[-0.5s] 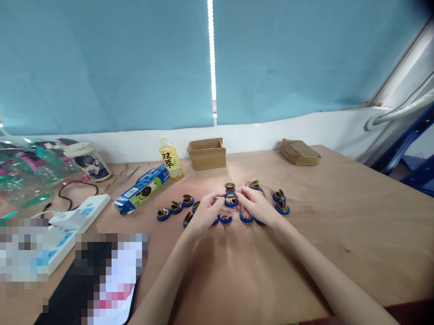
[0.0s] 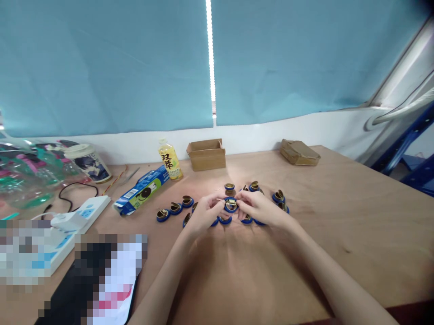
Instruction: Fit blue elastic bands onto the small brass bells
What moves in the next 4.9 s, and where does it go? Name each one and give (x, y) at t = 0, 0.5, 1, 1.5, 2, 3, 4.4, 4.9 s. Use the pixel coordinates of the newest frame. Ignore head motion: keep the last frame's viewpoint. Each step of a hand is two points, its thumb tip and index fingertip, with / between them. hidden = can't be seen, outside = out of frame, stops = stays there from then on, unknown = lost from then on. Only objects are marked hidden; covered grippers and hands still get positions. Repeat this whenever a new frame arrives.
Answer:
brass bell with blue band: (231, 205) (230, 205) (230, 205) (232, 204) (232, 204) (233, 209) (239, 222) (239, 219)
left hand: (229, 202)/(234, 202) (226, 202)/(233, 200) (226, 202)/(232, 203) (229, 202)/(233, 201) (230, 197)/(234, 200) (230, 201)/(232, 211) (240, 221)/(241, 223) (237, 216)/(237, 220)
right hand: (238, 203)/(236, 208) (238, 203)/(237, 210) (237, 203)/(238, 209) (239, 201)/(237, 206) (239, 200)/(238, 205) (240, 205)/(242, 212) (247, 219)/(249, 223) (245, 217)/(246, 220)

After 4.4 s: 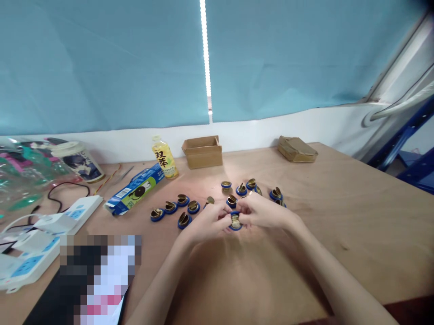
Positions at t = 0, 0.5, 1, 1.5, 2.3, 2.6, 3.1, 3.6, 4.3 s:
brass bell with blue band: (235, 221) (235, 218) (231, 211) (227, 196) (228, 195) (227, 196) (219, 193) (187, 181) (191, 182)
left hand: (236, 220)/(237, 222) (232, 216)/(233, 220) (231, 206)/(231, 209) (226, 195)/(226, 194) (229, 199)/(230, 193) (227, 198)/(230, 195) (226, 196)/(224, 185) (198, 183)/(188, 175) (201, 185)/(191, 176)
right hand: (243, 218)/(245, 222) (241, 216)/(242, 219) (235, 204)/(236, 208) (232, 196)/(233, 204) (232, 194)/(233, 203) (232, 194)/(230, 202) (231, 199)/(221, 192) (229, 181)/(226, 180) (214, 185)/(216, 181)

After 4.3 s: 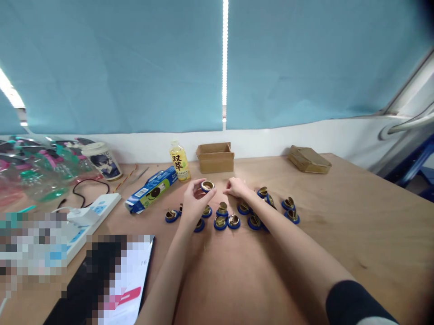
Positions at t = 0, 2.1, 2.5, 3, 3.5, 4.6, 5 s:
brass bell with blue band: (207, 186) (206, 186) (208, 186) (233, 197) (234, 200) (244, 208) (244, 208)
left hand: (217, 189)/(206, 180) (215, 190)/(205, 181) (217, 191)/(207, 180) (243, 209)/(235, 192) (243, 210)/(236, 193) (242, 212)/(249, 206) (242, 212)/(248, 207)

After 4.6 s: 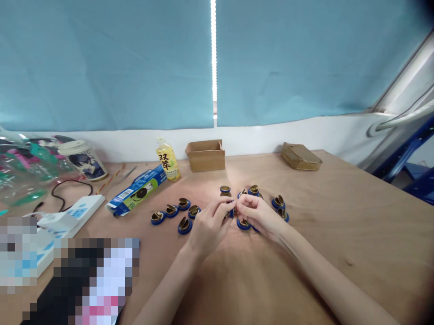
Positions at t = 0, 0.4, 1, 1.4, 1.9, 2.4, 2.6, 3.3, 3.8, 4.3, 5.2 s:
left hand: (229, 213)/(236, 207) (229, 213)/(235, 208) (232, 216)/(239, 212) (234, 214)/(232, 200) (241, 214)/(232, 199) (241, 215)/(234, 198) (239, 213)/(232, 197) (231, 210)/(235, 197) (237, 214)/(232, 202) (231, 213)/(229, 203) (184, 189)/(182, 189)
right hand: (237, 207)/(241, 210) (235, 209)/(243, 207) (236, 216)/(251, 207) (239, 206)/(246, 205) (236, 201)/(238, 203) (236, 203)/(240, 207) (237, 202)/(240, 205) (232, 207)/(238, 213) (237, 201)/(244, 210) (235, 205)/(237, 210) (211, 186)/(213, 190)

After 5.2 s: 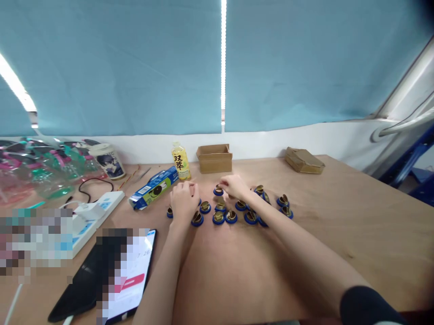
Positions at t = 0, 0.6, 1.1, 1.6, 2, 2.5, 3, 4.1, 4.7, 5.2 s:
brass bell with blue band: (170, 213) (179, 208) (188, 203) hidden hidden hidden hidden hidden hidden hidden
brass bell with blue band: (195, 198) (195, 198) (195, 198) (200, 201) (201, 200) (208, 194) (207, 198) hidden hidden hidden
brass bell with blue band: (287, 212) (287, 212) (287, 212) (283, 211) (280, 211) (266, 207) (257, 209) (259, 209) (248, 198) (245, 199)
brass bell with blue band: (283, 201) (283, 201) (282, 200) (275, 200) (271, 198) (257, 198) (248, 199) hidden hidden hidden
brass bell with blue band: hidden (266, 208) (266, 208) (266, 208) (266, 208) (255, 207) (246, 208) (245, 207) hidden hidden
brass bell with blue band: hidden (254, 206) (254, 206) (254, 206) (254, 206) (242, 206) (234, 208) (234, 207) hidden hidden
brass bell with blue band: (241, 205) (241, 205) (241, 205) (241, 205) (241, 205) (230, 204) (223, 203) hidden hidden hidden
brass bell with blue band: hidden (250, 194) (250, 194) (250, 194) (249, 194) (238, 192) (230, 190) (230, 191) hidden hidden
brass bell with blue band: (259, 190) (259, 190) (259, 190) (259, 189) (258, 190) (248, 191) (240, 191) hidden hidden hidden
left hand: (197, 186)/(194, 186) (190, 190)/(185, 197) (182, 183)/(189, 183) (191, 181)/(201, 186) (186, 177)/(202, 184) (198, 176)/(212, 185) (202, 180)/(208, 184) (219, 198)/(219, 201) (246, 196)/(243, 199) (250, 205)/(243, 194)
right hand: (221, 184)/(222, 188) (266, 181)/(263, 183) (281, 178)/(269, 182) (269, 174)/(255, 185) (268, 172)/(254, 182) (246, 172)/(236, 181) (248, 173)/(241, 179) (261, 193)/(259, 194) (252, 203)/(250, 206) (253, 200)/(247, 201)

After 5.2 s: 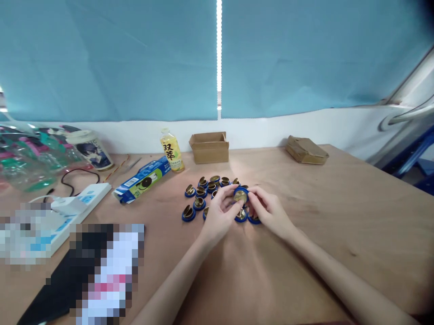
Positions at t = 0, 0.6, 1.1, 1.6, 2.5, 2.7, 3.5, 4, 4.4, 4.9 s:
left hand: (245, 200)/(239, 188) (246, 204)/(239, 192) (245, 207)/(245, 193) (245, 209)/(248, 195) (239, 205)/(242, 194) (239, 206)/(238, 196) (243, 202)/(231, 197) (236, 203)/(236, 200) stops
right hand: (249, 195)/(242, 196) (247, 199)/(243, 192) (251, 203)/(247, 194) (250, 205)/(248, 201) (250, 202)/(243, 198) stops

